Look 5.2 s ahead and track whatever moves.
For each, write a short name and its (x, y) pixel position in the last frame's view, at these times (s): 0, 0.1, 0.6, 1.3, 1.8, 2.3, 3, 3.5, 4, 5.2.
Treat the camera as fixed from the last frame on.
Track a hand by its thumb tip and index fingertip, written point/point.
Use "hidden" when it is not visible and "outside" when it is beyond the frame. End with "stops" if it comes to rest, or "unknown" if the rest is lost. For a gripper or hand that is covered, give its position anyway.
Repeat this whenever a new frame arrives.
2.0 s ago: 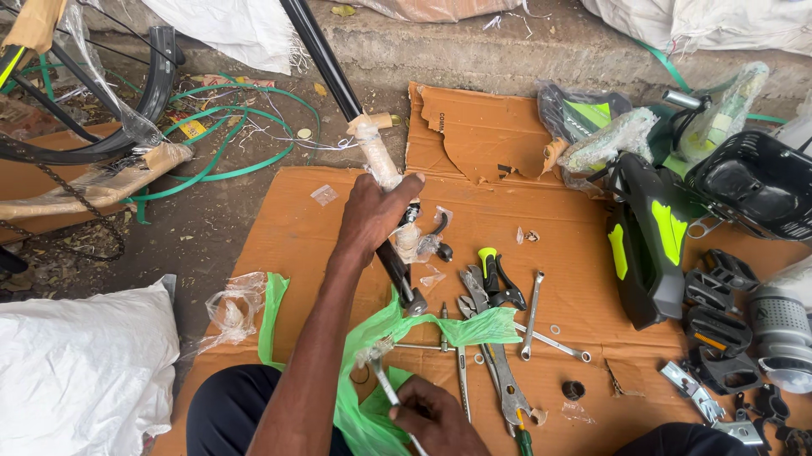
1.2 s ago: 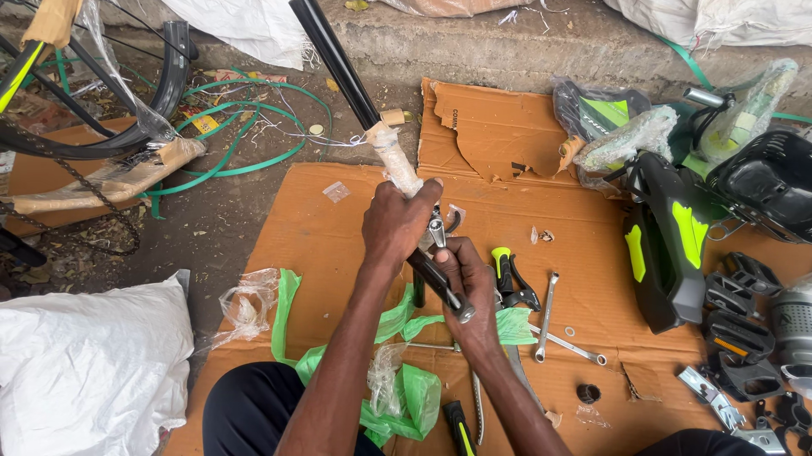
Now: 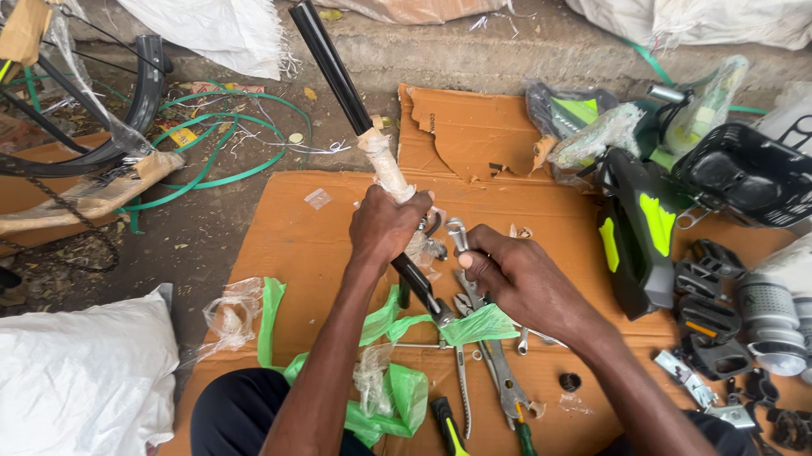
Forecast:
black handlebar with stem and wrapping: (403, 200) (411, 203) (425, 207) (429, 210) (426, 217) (451, 224) (441, 274) (438, 282) (445, 266) (441, 257)
long silver offset ring wrench: (463, 247) (464, 253) (444, 254) (529, 171) (509, 400) (499, 407) stops
grey metal wedge nut: (444, 318) (459, 322) (484, 332) (498, 331) hidden hidden hidden hidden hidden hidden
left hand: (429, 198)/(404, 216) (438, 199)/(407, 214) (456, 203)/(432, 230) (454, 213)/(435, 230) (462, 224)/(459, 229) (438, 246)/(434, 217) (464, 296)/(440, 259) (352, 276)/(329, 293) (342, 277)/(334, 275) (433, 264)/(426, 245)
right hand: (461, 262)/(464, 262) (453, 256)/(448, 267) (447, 256)/(429, 268) (485, 250)/(481, 244) (463, 413)/(464, 406) (547, 350)/(545, 317) (527, 279)/(545, 280) (530, 272)/(545, 279) (535, 263)/(544, 262) (516, 278)/(514, 242)

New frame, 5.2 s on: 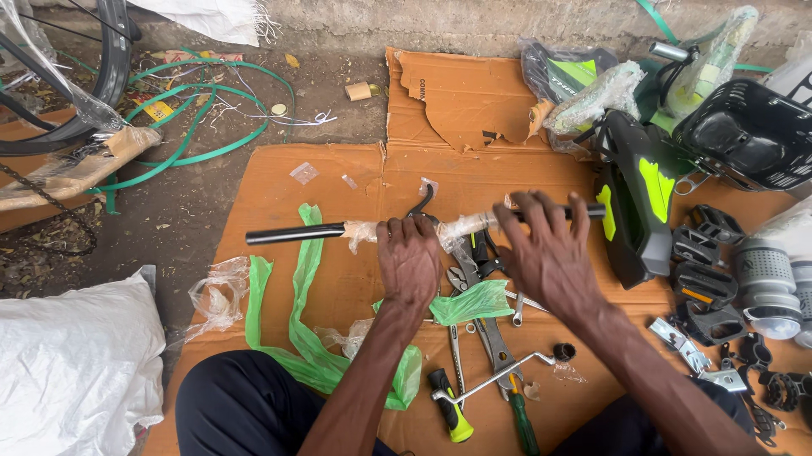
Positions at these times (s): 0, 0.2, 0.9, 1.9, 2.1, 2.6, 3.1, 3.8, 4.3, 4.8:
black handlebar with stem and wrapping: (429, 229) (416, 213) (407, 194) (379, 199) (392, 209) (378, 206) (388, 214) (391, 202) (389, 205) (366, 202)
long silver offset ring wrench: (495, 377) (495, 377) (507, 355) (502, 208) (423, 250) (474, 247) (421, 245) (517, 163) (422, 237) (405, 276)
grey metal wedge nut: hidden hidden (499, 290) (488, 314) (498, 324) (486, 307) (502, 318) (500, 296) (502, 297) (468, 283)
left hand: (420, 237)/(413, 217) (420, 226)/(405, 212) (427, 200)/(427, 203) (405, 177)/(405, 218) (418, 185)/(417, 229) (396, 180)/(399, 217) (413, 189)/(417, 228) (412, 179)/(411, 218) (409, 187)/(408, 222) (387, 180)/(366, 213)
right hand: (506, 249)/(504, 210) (499, 344)/(471, 322) (492, 324)/(482, 326) (436, 246)/(442, 235) (430, 239)/(429, 248) (432, 255)/(438, 258) (431, 240)/(428, 263) (474, 239)/(463, 234) (438, 231)/(430, 255) (418, 287)/(412, 280)

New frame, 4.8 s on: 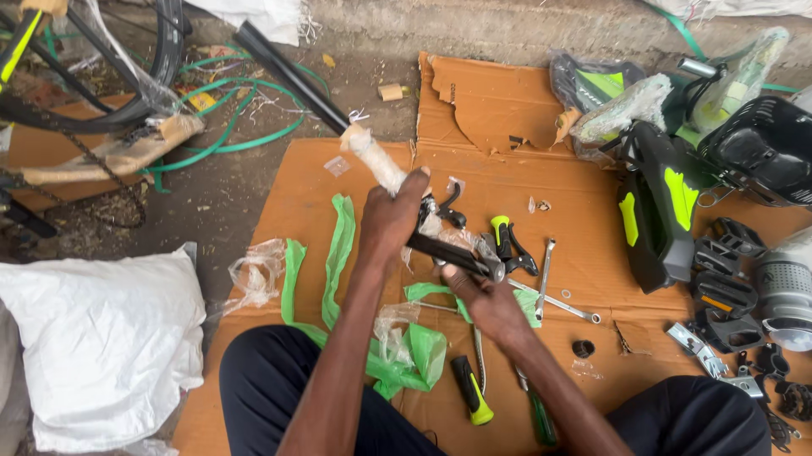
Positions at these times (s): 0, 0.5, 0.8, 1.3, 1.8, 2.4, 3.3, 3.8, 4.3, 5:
black handlebar with stem and wrapping: (403, 190) (410, 180) (412, 176) (353, 193) (412, 181) (423, 183) (356, 203) (374, 205) (406, 186) (407, 186)
long silver offset ring wrench: (444, 253) (534, 142) (513, 147) (447, 228) (424, 260) (561, 184) (457, 207) (409, 272) (429, 274) (519, 170)
grey metal wedge nut: (494, 270) (495, 272) (482, 275) (427, 275) (476, 280) (494, 282) (409, 316) (438, 328) (473, 292) (473, 298)
left hand: (426, 171)/(401, 201) (428, 170)/(420, 191) (438, 164)/(414, 189) (373, 172)/(371, 189) (427, 173)/(413, 193) (440, 175)/(427, 195) (384, 190)/(386, 201) (393, 189)/(395, 212) (425, 177)/(409, 198) (427, 181)/(416, 206)
right hand: (446, 272)/(440, 265) (480, 200)/(471, 201) (484, 198)/(515, 174) (469, 241)/(485, 245) (397, 281)/(398, 283) (494, 220)/(489, 222) (500, 221)/(519, 222) (357, 303)/(360, 314) (428, 275)/(423, 275) (483, 215)/(515, 197)

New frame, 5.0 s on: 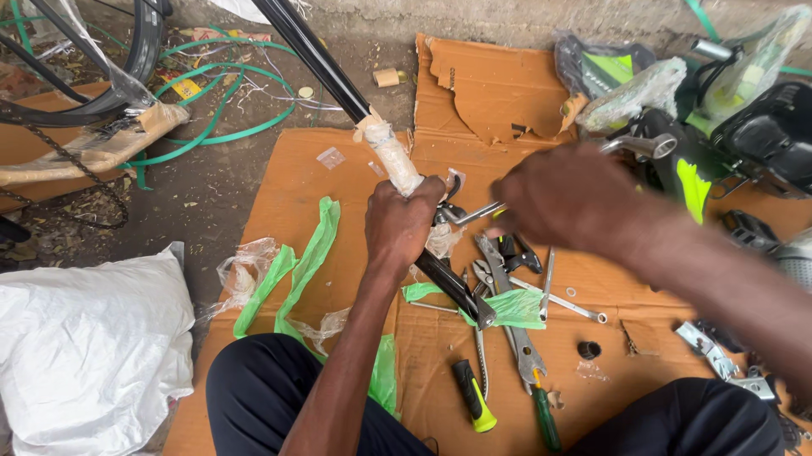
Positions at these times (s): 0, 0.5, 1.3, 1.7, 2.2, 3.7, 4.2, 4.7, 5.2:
black handlebar with stem and wrapping: (412, 190) (334, 223) (366, 213) (402, 207) (405, 220) (433, 275) stops
long silver offset ring wrench: (546, 181) (443, 217) (397, 275) (450, 308) (453, 340) stops
grey metal wedge nut: (485, 314) (387, 340) (436, 332) (487, 316) (527, 155) (444, 184) (440, 185) (443, 183) (455, 185)
left hand: (435, 185)/(422, 212) (364, 203)/(371, 213) (387, 198)/(386, 219) (424, 189)/(411, 223) (399, 181)/(426, 200) (445, 188)/(466, 192) (445, 192)/(461, 188) (443, 190)/(462, 185) (453, 191)/(467, 189)
right hand: (497, 225)/(532, 204) (504, 214)/(520, 211) (360, 303)/(365, 303) (446, 324)/(442, 315) (542, 252)/(523, 221) (474, 271)/(461, 279) (468, 285)/(463, 283) stops

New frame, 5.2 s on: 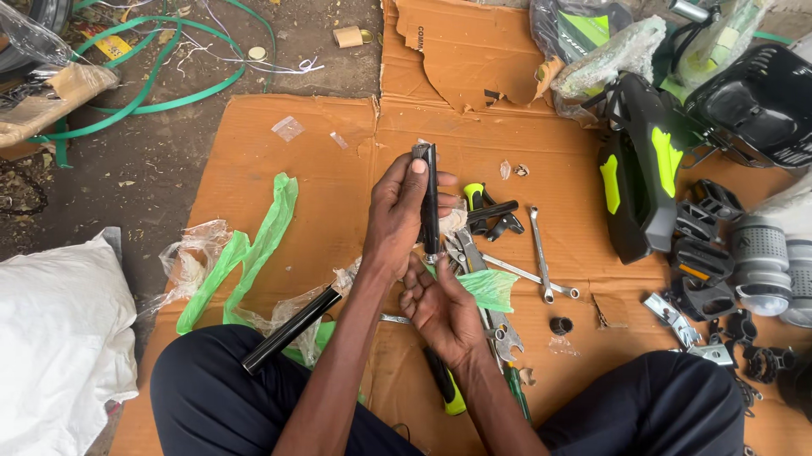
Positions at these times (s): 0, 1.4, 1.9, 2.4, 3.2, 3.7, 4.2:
black handlebar with stem and wrapping: (393, 253) (389, 247) (389, 248) (392, 249) (418, 224) stops
short black sleeve: (561, 326) (561, 326) (561, 326) (561, 326) (559, 321) (461, 190) (454, 194)
long steel stem bolt: (433, 258) (429, 258) (431, 260) (436, 279) (453, 315) (453, 315) hidden
grey metal wedge nut: (420, 152) (415, 147) (415, 147) (392, 151) hidden hidden hidden
left hand: (417, 160)/(435, 157) (415, 158)/(431, 154) (417, 157)/(433, 153) (385, 156)/(419, 162) (485, 219)/(481, 196) (460, 220)/(454, 204) (468, 219)/(448, 169)
right hand: (439, 266)/(428, 259) (436, 271)/(438, 257) (440, 267)/(439, 255) (447, 303)/(441, 320) (549, 316)/(555, 307) (460, 196)/(469, 170) (448, 203)/(452, 176)

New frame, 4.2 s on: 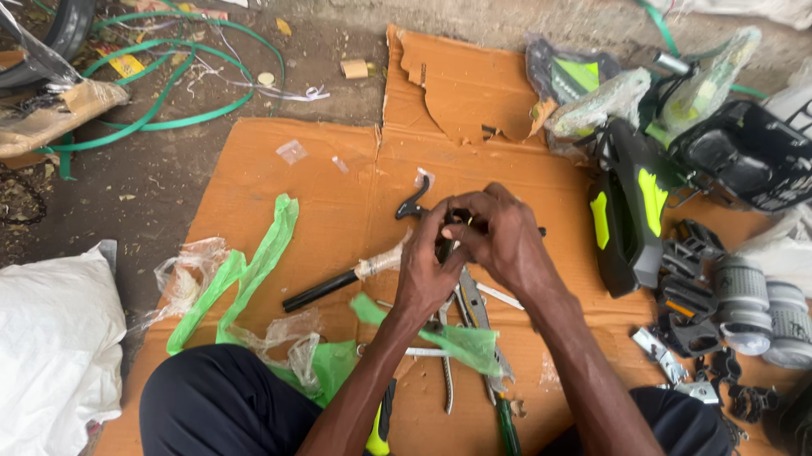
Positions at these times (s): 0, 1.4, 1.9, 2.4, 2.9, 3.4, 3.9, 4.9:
large flat steel spanner: (480, 332) (568, 242) (570, 227) (520, 249) (520, 249) (530, 249) (532, 239) (530, 247)
left hand: (466, 249)/(449, 200) (468, 224)/(459, 208) (471, 229)/(460, 215) (470, 239)/(460, 219) (465, 252)/(445, 206) (468, 258)/(447, 213) (466, 255)/(446, 222) (465, 258)/(454, 234)
right hand: (449, 233)/(453, 207) (559, 271)/(575, 268) (525, 241)/(543, 234) (511, 258)/(528, 251) (508, 255)/(520, 248) (505, 248)/(528, 247) stops

